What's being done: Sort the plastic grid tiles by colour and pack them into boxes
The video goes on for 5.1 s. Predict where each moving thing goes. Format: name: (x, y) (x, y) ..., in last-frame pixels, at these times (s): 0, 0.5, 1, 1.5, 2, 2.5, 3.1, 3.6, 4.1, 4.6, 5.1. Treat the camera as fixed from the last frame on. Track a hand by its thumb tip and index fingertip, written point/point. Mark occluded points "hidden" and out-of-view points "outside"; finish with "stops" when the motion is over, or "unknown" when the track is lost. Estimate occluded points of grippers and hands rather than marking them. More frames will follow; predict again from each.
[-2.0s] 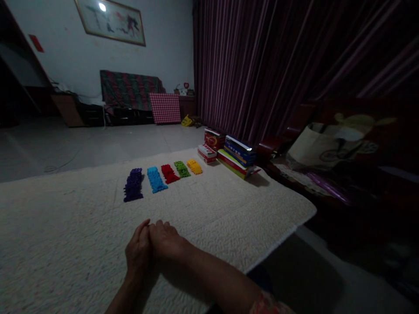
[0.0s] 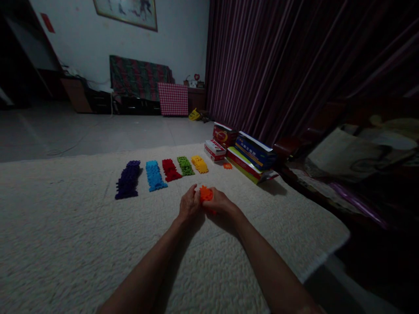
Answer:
stack of orange grid tiles: (206, 194) (204, 196) (200, 193) (189, 205) (192, 205) (195, 212) (194, 214) (192, 212) (186, 221) (179, 224) (178, 222)
single orange grid tile: (227, 167) (227, 167) (227, 167) (227, 167) (227, 167) (227, 166) (212, 183) (194, 205) hidden hidden hidden
left hand: (197, 192)/(197, 186) (194, 192)/(194, 186) (203, 194)/(201, 185) (185, 201)/(186, 197) (189, 206)/(193, 202) (190, 202)/(192, 207) (190, 203)/(192, 209) (187, 201)/(187, 205) (184, 206)/(186, 207) (173, 212)/(177, 220) (173, 211)/(180, 207)

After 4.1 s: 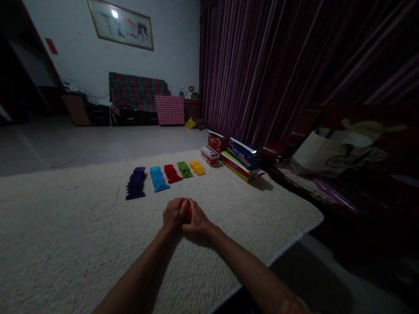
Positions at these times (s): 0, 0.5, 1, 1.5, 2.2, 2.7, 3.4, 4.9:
stack of orange grid tiles: (188, 213) (182, 216) (181, 214) (181, 216) (181, 216) (181, 217) (196, 211) (198, 206)
left hand: (185, 201)/(187, 203) (177, 205)/(180, 213) (176, 205)/(182, 202) (173, 204)/(178, 200) (175, 205)/(178, 205) (176, 206)/(179, 202) (191, 199)/(193, 198) (193, 199)/(195, 196)
right hand: (183, 225)/(183, 203) (181, 226)/(180, 203) (178, 225)/(181, 202) (179, 224)/(177, 206) (177, 221)/(177, 209) (177, 224)/(176, 209) (194, 214)/(191, 201) (201, 216)/(195, 203)

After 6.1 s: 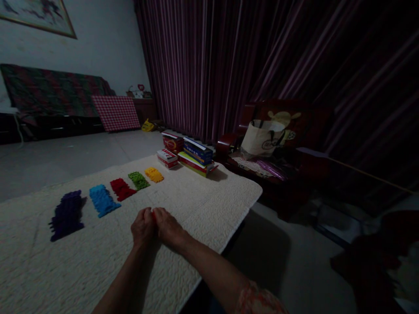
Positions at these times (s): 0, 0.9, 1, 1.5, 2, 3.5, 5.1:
stack of orange grid tiles: (153, 215) (156, 217) (157, 220) (153, 221) (156, 221) (167, 217) (262, 113)
left hand: (148, 210)/(151, 210) (149, 211)/(155, 212) (148, 211)/(153, 210) (145, 213)/(149, 209) (149, 211)/(152, 209) (160, 205)/(164, 207) (168, 187)/(168, 186)
right hand: (157, 224)/(150, 214) (159, 233)/(152, 213) (160, 232)/(154, 211) (158, 235)/(151, 219) (160, 240)/(154, 222) (165, 232)/(165, 216) (246, 124)/(246, 125)

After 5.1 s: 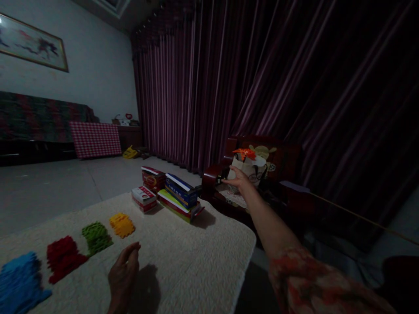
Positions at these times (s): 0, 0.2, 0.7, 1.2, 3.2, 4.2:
stack of orange grid tiles: (245, 154) (221, 187) stops
small red and white cardboard box: (144, 198) (144, 198) (144, 198) (144, 198) (138, 194) (124, 203)
left hand: (135, 247)/(136, 243) (133, 251)/(134, 248) (92, 269)/(96, 261) unknown
right hand: (231, 164)/(231, 165) (196, 215)/(200, 213) (160, 239)/(162, 232) (132, 228)/(135, 220) (129, 200)/(137, 189) (127, 211)/(136, 195)

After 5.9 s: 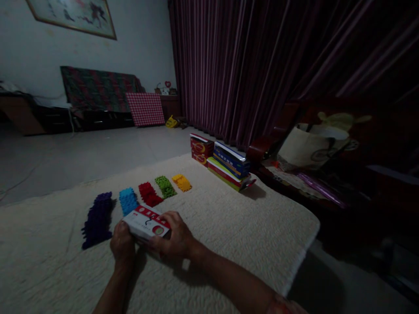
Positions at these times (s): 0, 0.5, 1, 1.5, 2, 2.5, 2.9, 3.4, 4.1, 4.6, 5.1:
small red and white cardboard box: (148, 227) (154, 229) (156, 228) (160, 240) (158, 242) (157, 241) (158, 242) (160, 240) (160, 243) (159, 242) (171, 239)
left hand: (127, 224)/(132, 225) (124, 223)/(132, 217) (128, 224)/(131, 215) (135, 226)/(141, 215) (129, 247)/(140, 225) (122, 245)/(136, 222) (125, 246)/(137, 224) (127, 245)/(137, 223) (127, 242)/(137, 225) (127, 239)/(136, 223) (145, 218)/(153, 208)
right hand: (150, 246)/(158, 220) (174, 205)/(169, 217) (183, 208)/(179, 201) (179, 209)/(178, 210) (173, 231)/(168, 210) (182, 223)/(170, 209) (188, 222)/(180, 209) (186, 223)/(180, 218) (187, 229)/(180, 222) (187, 185)/(190, 183) (193, 180)/(193, 175)

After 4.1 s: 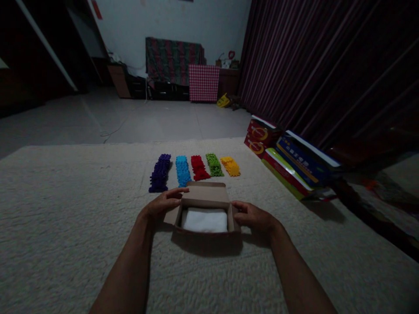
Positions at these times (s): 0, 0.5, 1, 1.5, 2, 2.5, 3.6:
small red and white cardboard box: (206, 216) (206, 216) (217, 219) stops
left hand: (181, 203)/(188, 192) (181, 201)/(188, 190) (196, 189)/(203, 182) (188, 176)/(196, 172) (190, 177)/(196, 173) (191, 176)/(196, 172) (195, 178)/(198, 173)
right hand: (234, 217)/(225, 206) (239, 172)/(241, 170) (244, 168)/(245, 163) (222, 164)/(227, 153) (223, 167)/(224, 159) (222, 164)/(223, 158) (229, 173)/(233, 171)

